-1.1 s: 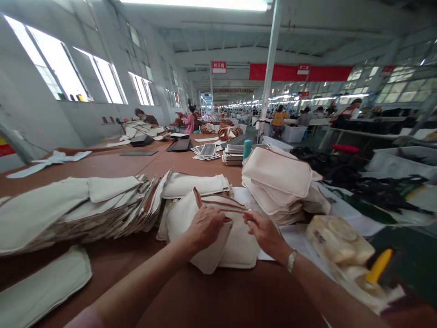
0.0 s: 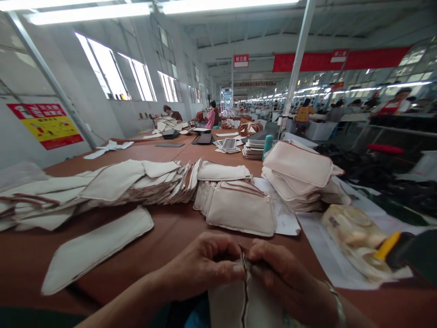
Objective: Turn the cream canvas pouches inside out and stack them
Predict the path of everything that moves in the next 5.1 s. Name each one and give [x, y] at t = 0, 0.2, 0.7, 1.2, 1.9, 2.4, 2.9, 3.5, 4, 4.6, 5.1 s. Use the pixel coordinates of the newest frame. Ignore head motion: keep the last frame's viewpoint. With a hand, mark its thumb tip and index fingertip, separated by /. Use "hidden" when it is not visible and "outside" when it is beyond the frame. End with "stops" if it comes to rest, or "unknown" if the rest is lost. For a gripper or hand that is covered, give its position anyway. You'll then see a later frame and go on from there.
cream canvas pouch with brown trim: [244, 296] [246, 304] [250, 312] [253, 320] outside outside [257, 322] [258, 314] [258, 325] outside outside
left hand: [242, 275]/[242, 273] [250, 281]/[247, 280] [247, 293]/[250, 296] [248, 288]/[255, 292] [256, 294]/[252, 305] [241, 285]/[241, 289] [243, 273]/[240, 281] [252, 268]/[242, 283] [260, 288]/[249, 293] [262, 302]/[256, 309] [264, 299]/[252, 310]
right hand: [256, 271]/[254, 276] [258, 276]/[254, 283] [260, 277]/[261, 287] [256, 286]/[262, 289] [258, 295]/[264, 295] [257, 286]/[261, 294] [259, 289]/[261, 297] [260, 278]/[262, 290] [261, 284]/[261, 288] [276, 313]/[269, 327] [284, 281]/[273, 302]

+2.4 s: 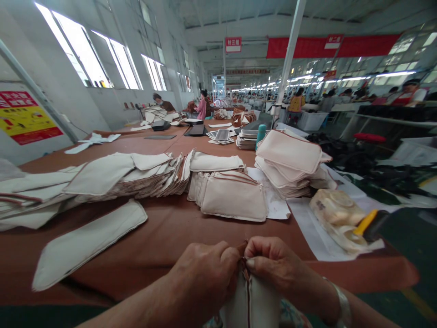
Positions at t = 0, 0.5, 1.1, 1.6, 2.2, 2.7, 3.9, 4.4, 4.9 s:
cream canvas pouch with brown trim: [249, 301] [248, 295] [249, 288] [249, 298] [250, 310] [260, 309] [254, 308] [262, 317] outside
left hand: [233, 265]/[233, 268] [234, 254]/[231, 262] [243, 249]/[233, 263] [251, 266]/[240, 272] [252, 278]/[247, 285] [253, 275]/[243, 285] [262, 270]/[248, 289] [253, 313]/[239, 296] [253, 292]/[231, 292]
right hand: [248, 264]/[251, 271] [249, 267]/[251, 274] [251, 257]/[253, 268] [252, 262]/[252, 267] [264, 286]/[258, 299] [272, 258]/[262, 277] [270, 279]/[273, 292] [278, 277]/[280, 286] [255, 313]/[250, 289]

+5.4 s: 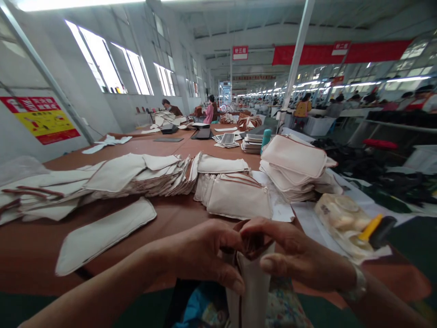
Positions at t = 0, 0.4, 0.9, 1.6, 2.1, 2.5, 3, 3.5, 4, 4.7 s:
cream canvas pouch with brown trim: [249, 287] [255, 292] [254, 291] [263, 296] [268, 299] [258, 303] [266, 299] [268, 302] [263, 311] [266, 309]
left hand: [247, 303]/[250, 275] [257, 269]/[247, 267] [254, 266]/[253, 275] [250, 260]/[252, 267] [253, 260]/[255, 269] [250, 254]/[251, 261] [265, 258]/[257, 268] [270, 267]/[262, 275] [271, 269]/[268, 279] [269, 267]/[263, 280]
right hand: [257, 262]/[249, 246] [264, 258]/[267, 271] [262, 250]/[266, 270] [262, 261]/[263, 269] [267, 261]/[266, 268] [263, 280]/[268, 286] [265, 259]/[270, 273] [267, 261]/[270, 267] [278, 286]/[267, 284] [280, 279]/[288, 289]

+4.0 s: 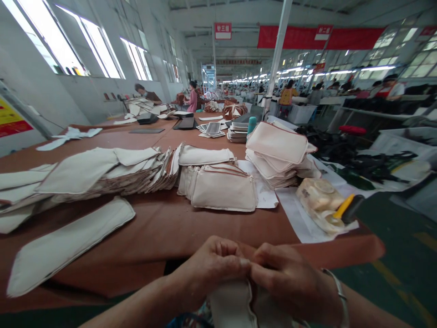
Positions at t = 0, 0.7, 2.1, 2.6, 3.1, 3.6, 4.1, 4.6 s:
cream canvas pouch with brown trim: [246, 302] [252, 305] [267, 282] [251, 170] [290, 137] stops
cream canvas pouch with brown trim: [224, 189] [224, 189] [224, 189] [224, 189] [225, 185] [230, 220] [209, 260] [224, 280]
left hand: [250, 269]/[247, 278] [246, 270]/[240, 283] [239, 285]/[235, 284] [183, 176]/[182, 172] [237, 173]/[236, 169] [234, 203]/[233, 204] [211, 239]/[213, 235] [223, 264]/[221, 261]
right hand: [258, 283]/[247, 281] [259, 280]/[267, 288] [280, 221]/[269, 225] [276, 141]/[272, 145] [272, 168]/[272, 168] [254, 200]/[246, 188] [221, 232]/[224, 241] [232, 238]/[236, 254]

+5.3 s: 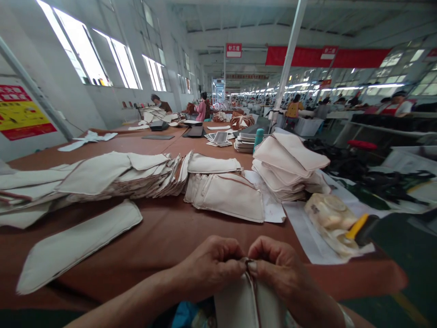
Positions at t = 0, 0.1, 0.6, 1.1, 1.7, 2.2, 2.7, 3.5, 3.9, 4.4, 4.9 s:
cream canvas pouch with brown trim: [250, 301] [249, 302] [242, 316] [254, 317] [253, 306] [262, 299] [240, 292] [238, 298] [248, 305] [245, 302] [246, 307]
left hand: [246, 270]/[244, 277] [249, 272]/[243, 278] [253, 275]/[244, 292] [252, 287]/[244, 295] [251, 297]/[242, 285] [231, 300]/[217, 293] [217, 275]/[207, 275] [241, 274]/[241, 272] [247, 274]/[240, 277] [237, 271]/[239, 276] [237, 272]/[238, 275]
right hand: [248, 265]/[252, 268] [248, 267]/[251, 269] [261, 290]/[254, 300] [258, 275]/[268, 299] [257, 269]/[267, 286] [276, 249]/[285, 267] [259, 267]/[269, 271] [245, 259]/[251, 268] [243, 268]/[249, 265] [248, 265]/[253, 274] [248, 270]/[250, 276]

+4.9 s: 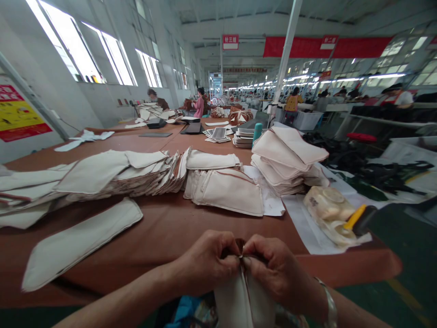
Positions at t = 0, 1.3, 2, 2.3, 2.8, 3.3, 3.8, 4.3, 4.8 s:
cream canvas pouch with brown trim: [244, 297] [250, 307] [251, 307] [247, 310] [246, 316] [245, 299] [243, 302] [246, 312] [246, 304]
left hand: [235, 263]/[237, 266] [241, 278]/[241, 283] [252, 283]/[242, 260] [235, 269]/[241, 273] [233, 268]/[237, 274] [237, 263]/[236, 266] [245, 269]/[248, 281] [242, 274]/[240, 285] [249, 272]/[251, 282]
right hand: [246, 261]/[249, 268] [257, 271]/[266, 287] [256, 278]/[252, 280] [253, 288]/[249, 281] [254, 295]/[251, 294] [255, 269]/[257, 277] [254, 263]/[257, 272] [259, 270]/[259, 277] [260, 270]/[257, 273]

